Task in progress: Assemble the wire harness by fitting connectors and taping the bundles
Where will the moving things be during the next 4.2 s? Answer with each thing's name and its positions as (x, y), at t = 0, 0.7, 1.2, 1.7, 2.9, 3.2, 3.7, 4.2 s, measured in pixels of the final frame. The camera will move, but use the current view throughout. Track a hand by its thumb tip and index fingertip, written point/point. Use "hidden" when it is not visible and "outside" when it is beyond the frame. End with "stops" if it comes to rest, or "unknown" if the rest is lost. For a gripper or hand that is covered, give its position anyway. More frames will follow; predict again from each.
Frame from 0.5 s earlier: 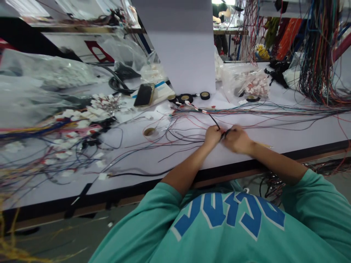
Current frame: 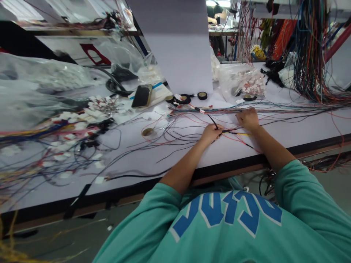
taped wire harness with white connectors: (220, 131) (220, 132) (221, 131) (221, 132) (214, 136) (216, 135) (223, 132) (220, 135)
left hand: (220, 131)/(224, 127) (219, 135)/(222, 134) (219, 126)/(219, 134) (221, 132)/(221, 132) (195, 146)/(196, 143) (213, 144)/(211, 132) (219, 139)/(221, 126) (216, 140)/(209, 133)
right hand: (238, 115)/(237, 118) (237, 118)/(237, 120) (238, 118)/(237, 120) (238, 118)/(237, 120) (230, 126)/(229, 117) (227, 135)/(222, 131) (247, 130)/(240, 130) (249, 132)/(249, 131)

